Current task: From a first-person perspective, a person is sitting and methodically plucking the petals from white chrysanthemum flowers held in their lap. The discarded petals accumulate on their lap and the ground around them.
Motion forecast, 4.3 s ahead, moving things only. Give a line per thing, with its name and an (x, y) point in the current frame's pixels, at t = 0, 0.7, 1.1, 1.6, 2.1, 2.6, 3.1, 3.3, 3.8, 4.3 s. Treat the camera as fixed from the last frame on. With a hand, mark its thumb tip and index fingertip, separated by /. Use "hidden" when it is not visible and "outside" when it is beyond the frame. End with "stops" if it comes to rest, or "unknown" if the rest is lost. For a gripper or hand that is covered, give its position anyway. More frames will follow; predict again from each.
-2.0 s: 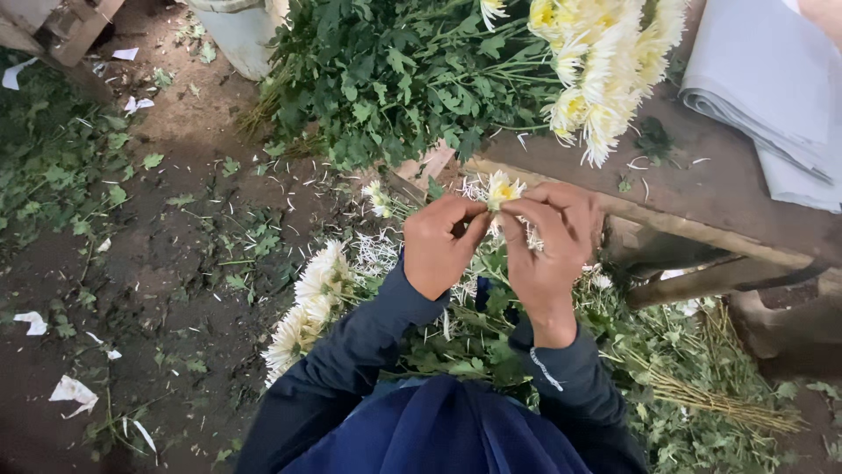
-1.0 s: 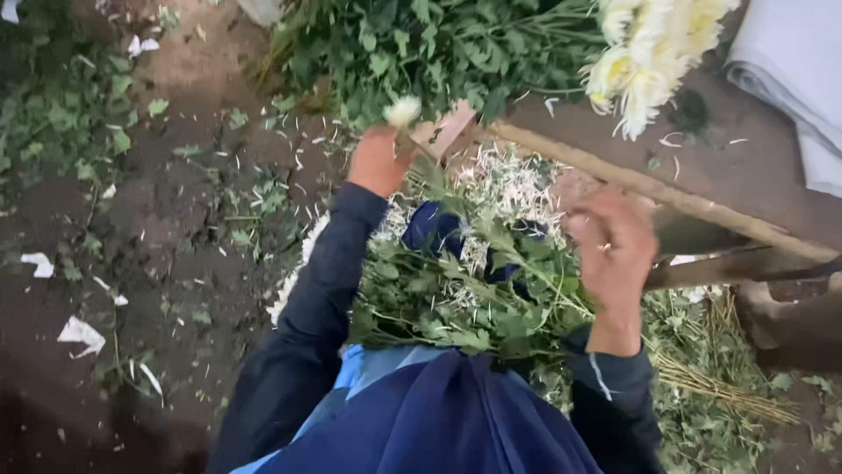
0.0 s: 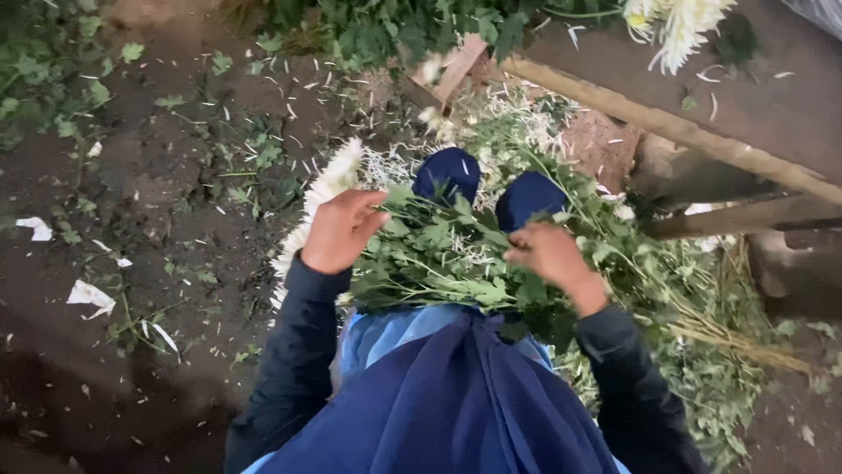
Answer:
large white chrysanthemum with leafy stem: hidden (455, 86) (485, 178) (479, 180) (484, 188) (490, 197) (490, 200) (494, 200) (499, 205) (508, 223)
left hand: (385, 215)/(386, 197) (439, 124)/(433, 98) (465, 167)/(473, 140) (479, 179)/(489, 151) (487, 187)/(497, 158) (494, 200)/(504, 171) (498, 214)/(507, 181) (501, 215)/(509, 183) (502, 226)/(509, 191) (513, 234)/(518, 199)
right hand: (505, 257)/(509, 243) (538, 247)/(561, 255) (553, 182)/(547, 166) (592, 139)/(574, 136) (582, 149)/(563, 144) (550, 153)/(534, 155) (548, 163)/(536, 165) (594, 142)/(579, 145) (589, 154)/(565, 147) (587, 166)/(548, 159)

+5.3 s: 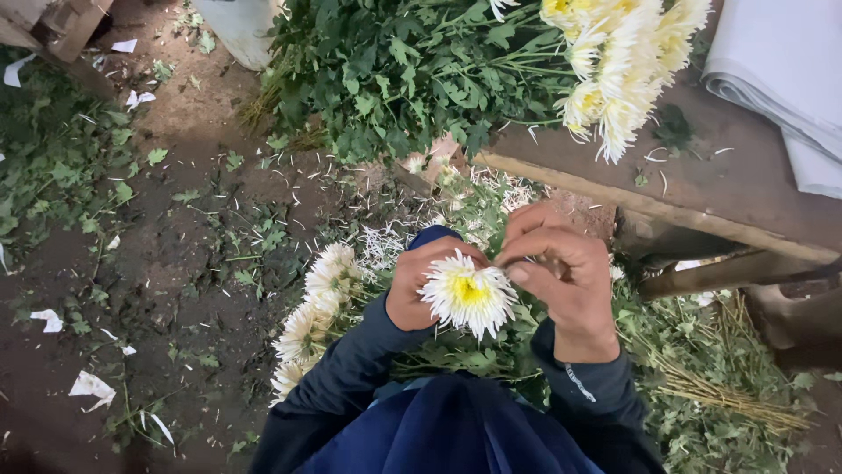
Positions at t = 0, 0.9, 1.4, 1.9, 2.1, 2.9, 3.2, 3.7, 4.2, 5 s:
large white chrysanthemum with leafy stem: (468, 292) (463, 286) (455, 269) (444, 251) (452, 246) (464, 225) (479, 227) (494, 228) (487, 228) (479, 234)
left hand: (471, 313)/(474, 280) (460, 298)/(471, 268) (457, 276)/(464, 251) (432, 243)/(447, 251) (437, 241)/(454, 245) (444, 242)/(458, 228) (459, 242)/(467, 224) (470, 234)/(477, 222) (459, 233)/(467, 218) (455, 234)/(457, 217)
right hand: (506, 274)/(502, 264) (503, 282)/(500, 260) (531, 305)/(509, 282) (505, 317)/(485, 309) (475, 290)/(485, 282) (481, 303)/(479, 313) (472, 278)/(499, 303) (475, 272)/(479, 279) (501, 268)/(495, 283) (542, 290)/(530, 298)

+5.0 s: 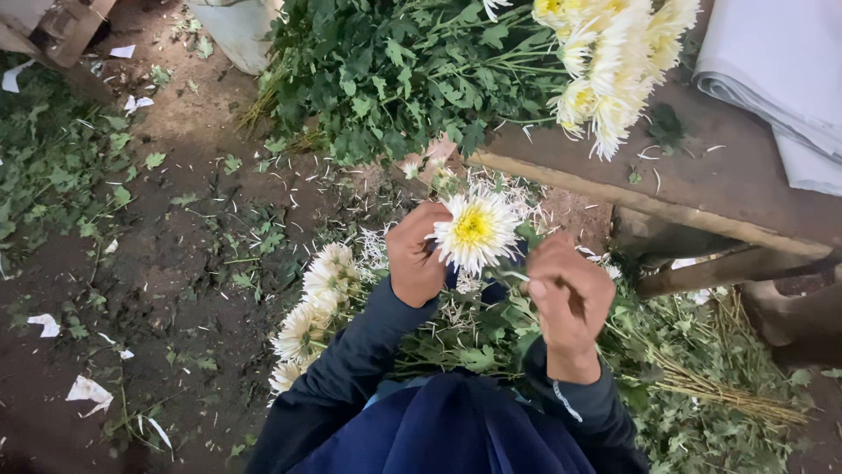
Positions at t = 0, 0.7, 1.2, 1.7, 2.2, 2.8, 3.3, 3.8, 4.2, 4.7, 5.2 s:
large white chrysanthemum with leafy stem: (475, 230) (467, 238) (465, 241) (467, 247) (470, 253) (488, 267) (493, 273) (485, 237) stops
left hand: (451, 231)/(453, 214) (458, 237)/(450, 215) (458, 255)/(448, 224) (450, 250)/(455, 223) (461, 259)/(454, 240) (474, 258)/(474, 253) (474, 258)/(483, 255) (473, 237)/(461, 237) (473, 232)/(468, 228) (465, 221)/(468, 227) (467, 230)/(463, 230)
right hand: (538, 283)/(525, 292) (514, 264)/(507, 277) (520, 244)/(513, 247) (523, 242)/(517, 235) (519, 252)/(513, 249) (560, 232)/(549, 233) (531, 232)/(523, 236) (492, 310)/(484, 301) (462, 303)/(463, 325) (454, 306)/(448, 323) (438, 314)/(428, 331)

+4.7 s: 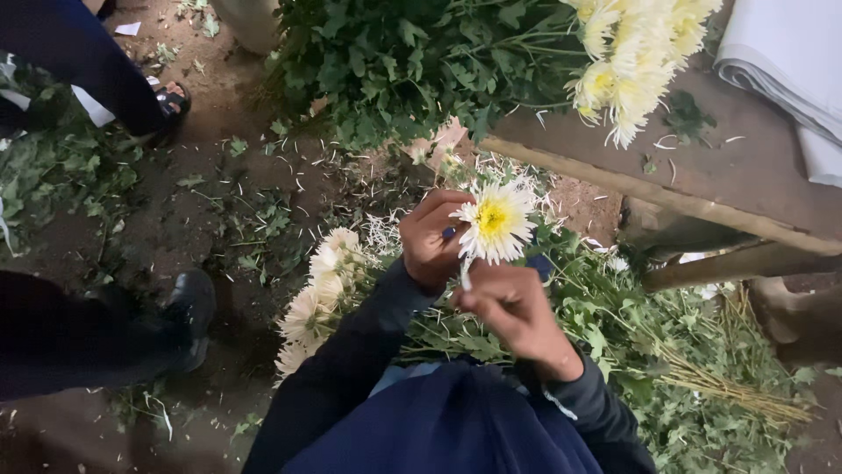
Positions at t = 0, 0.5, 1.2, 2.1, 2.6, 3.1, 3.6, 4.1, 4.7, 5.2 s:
large white chrysanthemum with leafy stem: (493, 220) (499, 227) (508, 256) (509, 271) (503, 281) (499, 280) (494, 275) (486, 266) (389, 125) (381, 174)
left hand: (476, 210)/(479, 216) (477, 220)/(473, 220) (487, 238)/(484, 240) (487, 245)/(482, 247) (478, 238)/(503, 235) (483, 257)/(500, 246) (494, 262)/(495, 250) (487, 248)/(493, 241) (407, 140)/(410, 143) (366, 212)/(365, 192)
right hand: (463, 296)/(456, 314) (446, 304)/(435, 320) (537, 239)/(542, 226) (538, 223)/(525, 217) (528, 236)/(501, 218) (562, 208)/(540, 212) (580, 211)/(564, 213) (582, 232)/(569, 230) (509, 287)/(509, 242) (550, 251)/(543, 244)

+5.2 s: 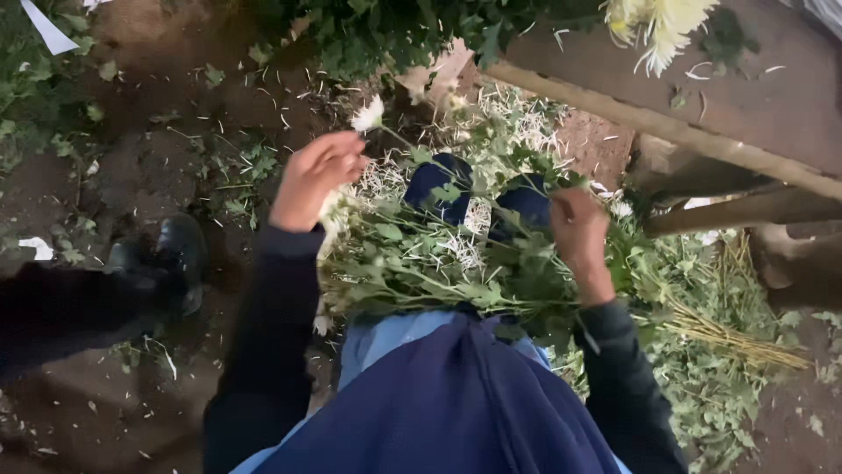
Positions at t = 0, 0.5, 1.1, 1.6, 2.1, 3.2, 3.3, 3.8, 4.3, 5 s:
large white chrysanthemum with leafy stem: (370, 116) (371, 81) (360, 115) stops
cream chrysanthemum with leafy stem: hidden hidden (426, 67) (486, 156) (491, 156) (503, 162) (500, 160) (504, 162) (503, 176) (504, 201)
left hand: (356, 159)/(355, 135) (441, 263)/(432, 237) (436, 102)/(441, 92) (458, 151)/(472, 153) (465, 152)/(476, 144) (481, 159)/(489, 156) (483, 158)/(487, 155) (482, 158)/(487, 160) (482, 172)/(498, 161) (490, 205)/(495, 180)
right hand: (557, 202)/(549, 194) (516, 203)/(521, 196) (521, 219)/(521, 210) (472, 194)/(489, 177) (504, 185)/(497, 187) (501, 215)/(509, 208) (499, 214)/(504, 216) (498, 196)/(499, 210) (542, 176)/(534, 167) (614, 169)/(596, 157)

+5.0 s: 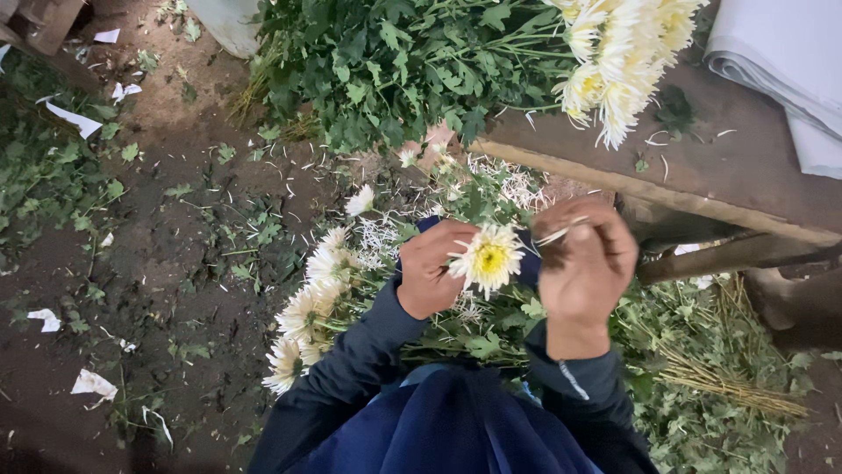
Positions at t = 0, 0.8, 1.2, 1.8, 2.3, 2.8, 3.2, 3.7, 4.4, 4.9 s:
cream chrysanthemum with leafy stem: (489, 258) (487, 261) (488, 267) (497, 273) (501, 274) (511, 279) (499, 271) (508, 285) (521, 304) (513, 299)
left hand: (478, 262)/(480, 240) (473, 266)/(484, 253) (466, 264)/(485, 250) (474, 268)/(494, 263) (484, 265)/(496, 268) (480, 267)/(494, 258) (474, 264)/(495, 256) (492, 279)/(502, 270) (492, 279)/(516, 281) (498, 281)/(511, 277)
right hand: (580, 228)/(564, 219) (547, 236)/(531, 229) (575, 227)/(564, 221) (553, 246)/(535, 234) (527, 259)/(520, 245) (570, 234)/(554, 218) (577, 208)/(563, 206) (538, 228)/(524, 228) (553, 213)/(543, 228) (536, 246)/(520, 253)

